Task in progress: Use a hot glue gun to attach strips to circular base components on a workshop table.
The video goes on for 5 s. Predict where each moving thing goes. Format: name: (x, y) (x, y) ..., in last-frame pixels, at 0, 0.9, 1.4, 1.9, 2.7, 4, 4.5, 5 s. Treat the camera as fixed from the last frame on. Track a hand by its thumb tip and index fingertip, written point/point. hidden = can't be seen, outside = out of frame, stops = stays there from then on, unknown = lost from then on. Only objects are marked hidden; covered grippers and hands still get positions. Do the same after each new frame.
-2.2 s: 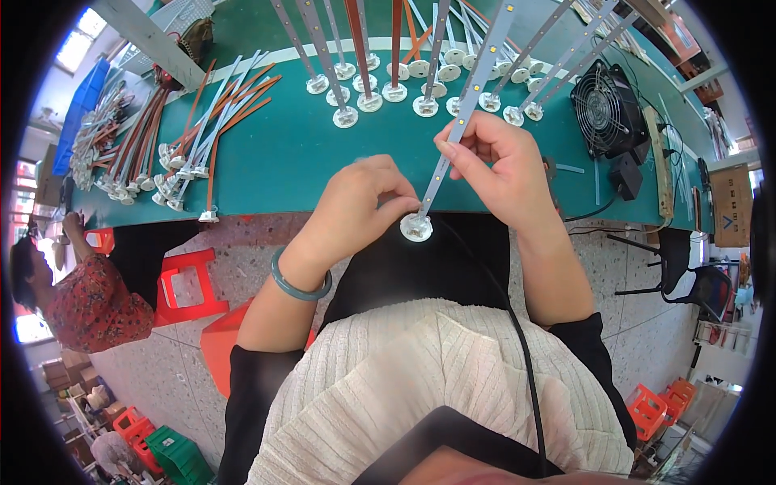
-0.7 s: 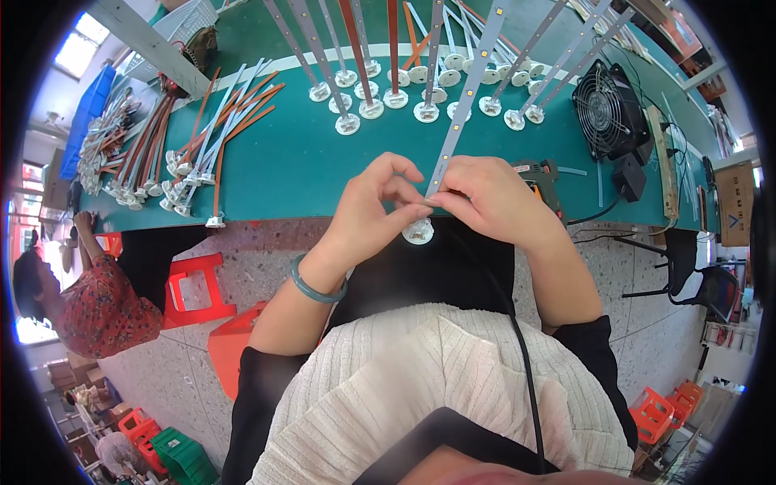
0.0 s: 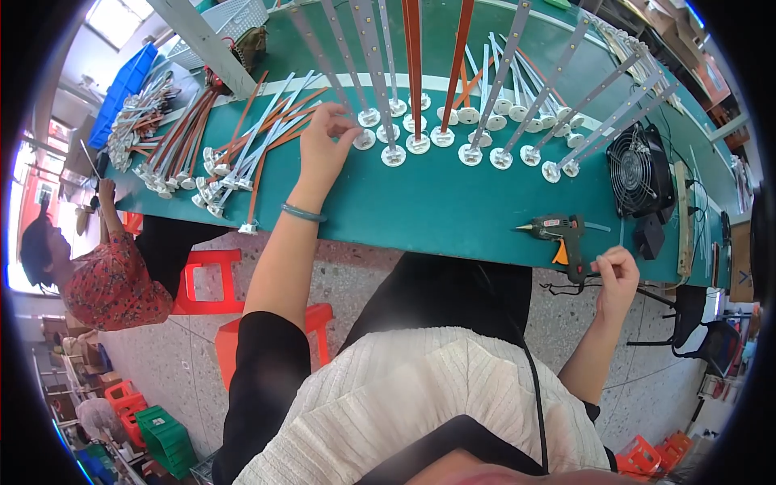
left hand: (358, 129)/(344, 111) (311, 124)/(307, 120) (234, 184)/(222, 192) (279, 199)/(258, 177) (316, 164)/(310, 138) (246, 291)/(326, 249) (359, 331)/(372, 305) (354, 310)/(366, 286)
right hand: (597, 257)/(602, 264) (606, 253)/(598, 268) (637, 359)/(603, 329) (361, 181)/(350, 153) (639, 270)/(637, 275) (339, 276)/(332, 268) (337, 284)/(329, 272) (346, 230)/(344, 236)

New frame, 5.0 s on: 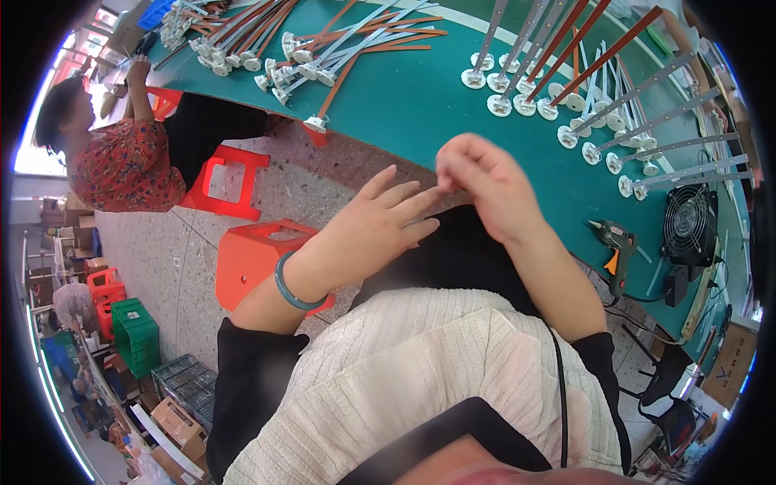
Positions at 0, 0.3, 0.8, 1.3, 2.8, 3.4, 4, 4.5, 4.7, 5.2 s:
orange-backed LED strip with round white base: (336, 89) (336, 89) (344, 72) (381, 79) (547, 79) (555, 89) (552, 85) (548, 79) (538, 79) (540, 73)
dark green hot glue gun: (617, 239) (617, 239) (617, 239) (614, 241) (574, 207) (567, 202) (568, 200) (576, 205) (570, 207) (570, 209)
left hand: (409, 246)/(432, 224) (291, 220)/(291, 199) (326, 98)/(320, 82) (366, 81)/(383, 83) (532, 157)/(532, 149) (532, 156)/(530, 150) (533, 157)/(531, 149) (539, 158)/(547, 152) stops
right hand: (449, 156)/(442, 162) (453, 169)/(464, 169) (433, 225)/(403, 191) (617, 267)/(619, 272) (561, 233)/(570, 212) (551, 226)/(561, 212) (551, 226)/(565, 212) (559, 232)/(570, 212) (556, 233)/(565, 221) (554, 233)/(568, 223)

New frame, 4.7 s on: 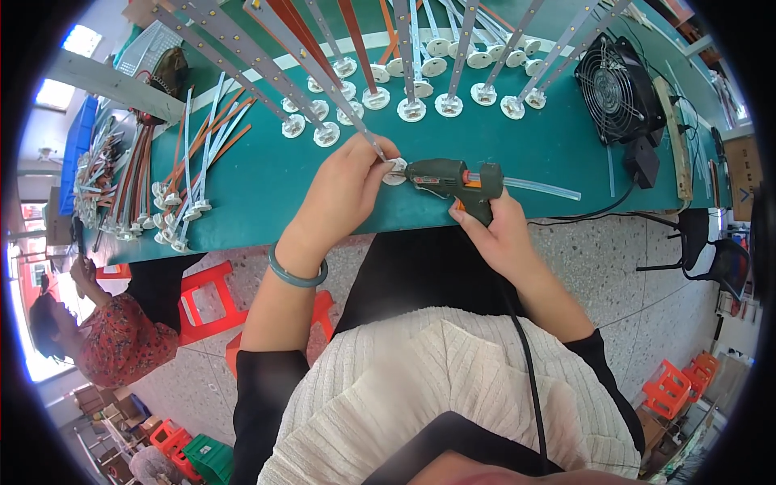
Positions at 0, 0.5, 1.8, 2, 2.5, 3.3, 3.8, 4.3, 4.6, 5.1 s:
orange-backed LED strip with round white base: (331, 87) (330, 80) (327, 83) (329, 85) (335, 73) (349, 60) (379, 58) (394, 60) (394, 60) (375, 74)
dark green hot glue gun: (455, 179) (458, 181) (452, 193) (443, 203) (442, 200) (536, 183) (543, 183) stops
left hand: (385, 164)/(390, 152) (383, 165)/(393, 153) (386, 164)/(392, 154) (386, 164)/(391, 154) (388, 159)/(389, 151) (395, 141)/(393, 133) (399, 140)/(398, 134) (409, 155)/(397, 122) (408, 153)/(398, 126) (399, 143)/(394, 139)
right hand: (459, 213)/(462, 195) (459, 213)/(468, 194) (458, 218)/(465, 197) (456, 220)/(460, 202) (462, 220)/(465, 198) (540, 177)/(555, 179) (405, 237)/(412, 234) (467, 262)/(483, 257) (467, 262)/(477, 257) (455, 258)/(463, 254)

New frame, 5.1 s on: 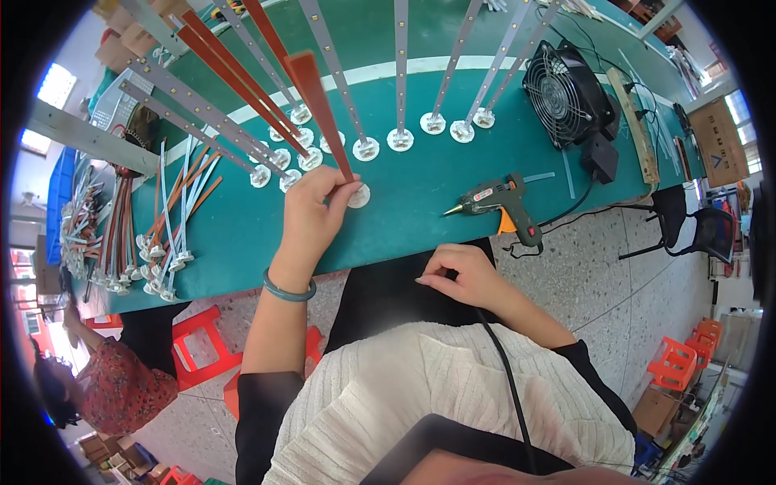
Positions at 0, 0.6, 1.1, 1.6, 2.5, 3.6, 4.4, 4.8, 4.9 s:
orange-backed LED strip with round white base: (326, 121) (309, 117) (309, 106) (311, 111) (264, 165) stops
dark green hot glue gun: (498, 199) (498, 199) (498, 199) (496, 197) (421, 232) (411, 234) stops
left hand: (355, 184)/(350, 180) (352, 184)/(349, 179) (356, 189)/(349, 174) (348, 178)/(354, 169) (333, 219)/(338, 205) stops
right hand: (423, 282)/(431, 278) (423, 282)/(430, 278) (425, 285)/(431, 280) (523, 217)/(538, 201) (436, 260)/(427, 237) (424, 263)/(421, 232) (425, 261)/(421, 240) stops

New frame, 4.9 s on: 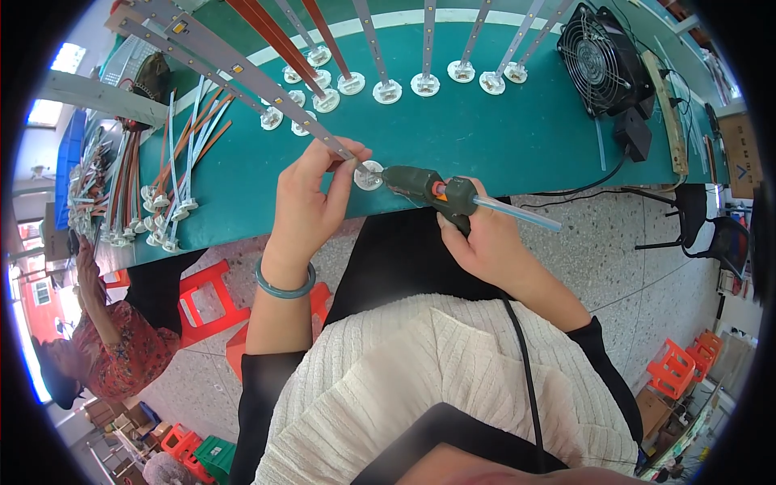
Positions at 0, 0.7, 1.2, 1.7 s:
orange-backed LED strip with round white base: (276, 98) (280, 98) (300, 87) (318, 86)
dark green hot glue gun: (429, 189) (431, 186) (418, 167) (435, 176)
right hand: (445, 220)/(441, 196) (447, 217)/(445, 191) (448, 200)/(439, 155) (454, 209)/(449, 174)

